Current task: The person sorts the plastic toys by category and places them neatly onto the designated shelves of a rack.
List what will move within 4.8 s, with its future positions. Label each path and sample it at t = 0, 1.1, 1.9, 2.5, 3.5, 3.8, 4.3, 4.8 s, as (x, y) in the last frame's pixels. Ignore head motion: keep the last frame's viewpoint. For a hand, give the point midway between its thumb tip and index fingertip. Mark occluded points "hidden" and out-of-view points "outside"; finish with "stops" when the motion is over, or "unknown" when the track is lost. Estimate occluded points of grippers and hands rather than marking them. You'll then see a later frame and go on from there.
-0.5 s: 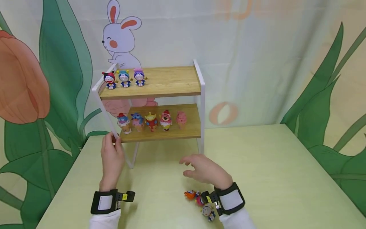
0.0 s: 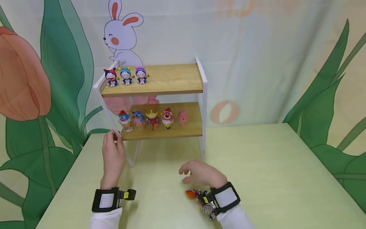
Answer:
Doraemon figure with orange crab hat: (193, 194) (197, 192) (195, 178) (193, 166) (190, 156) (188, 156) (189, 154) (189, 148)
right hand: (177, 171) (185, 184) (185, 167) (184, 157) (184, 147) (183, 147) (184, 145) (184, 140)

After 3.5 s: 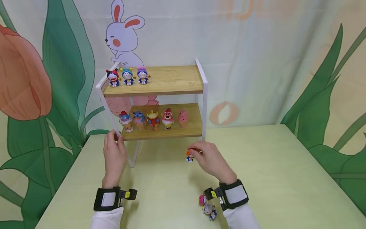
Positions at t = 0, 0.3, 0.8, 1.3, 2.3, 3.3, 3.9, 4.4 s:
Doraemon figure with orange crab hat: (190, 155) (189, 155) (189, 153) (190, 147) (164, 78) (159, 75) stops
right hand: (184, 147) (183, 147) (184, 145) (184, 140) (160, 76) (154, 73) stops

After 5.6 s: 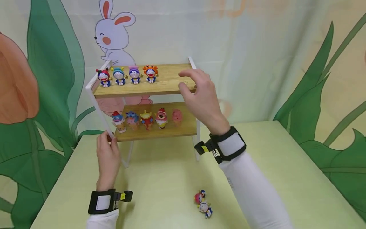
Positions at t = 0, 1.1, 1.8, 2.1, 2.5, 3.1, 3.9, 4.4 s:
Doraemon figure with pink hat: (200, 197) (200, 197) (200, 197) (200, 197) (202, 194) (203, 194) (200, 174) (199, 165)
right hand: (177, 83) (195, 153) (185, 174) (187, 183) (189, 183) (193, 186) (190, 172) (187, 162)

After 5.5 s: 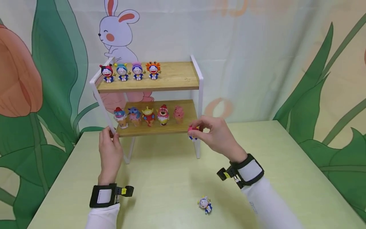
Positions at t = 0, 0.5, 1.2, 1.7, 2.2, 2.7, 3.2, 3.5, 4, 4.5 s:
Doraemon figure with pink hat: (194, 132) (180, 106) (173, 70) (170, 70) stops
right hand: (185, 131) (172, 105) (164, 69) (163, 69) (162, 70) (160, 67) (164, 60) (174, 64) (192, 85) (205, 124)

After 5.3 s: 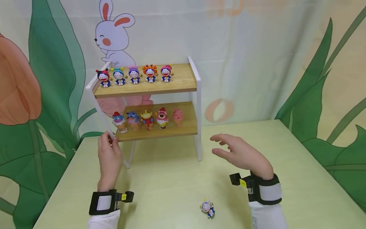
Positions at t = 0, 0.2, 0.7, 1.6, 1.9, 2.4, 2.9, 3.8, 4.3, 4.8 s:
Doraemon figure with gray horned hat: (208, 209) (208, 209) (208, 209) (208, 209) (208, 209) (209, 211) (210, 205) (204, 196) (197, 183) (192, 150)
right hand: (204, 141) (205, 143) (194, 156) (191, 183) (192, 192) (193, 197) (197, 194) (194, 186) (189, 175) (183, 147)

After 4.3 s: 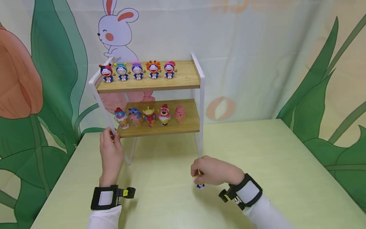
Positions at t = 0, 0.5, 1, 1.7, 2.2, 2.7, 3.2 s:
Doraemon figure with gray horned hat: (199, 181) (194, 148) (182, 95) (184, 69) (185, 70) stops
right hand: (190, 173) (185, 145) (176, 97) (178, 69) stops

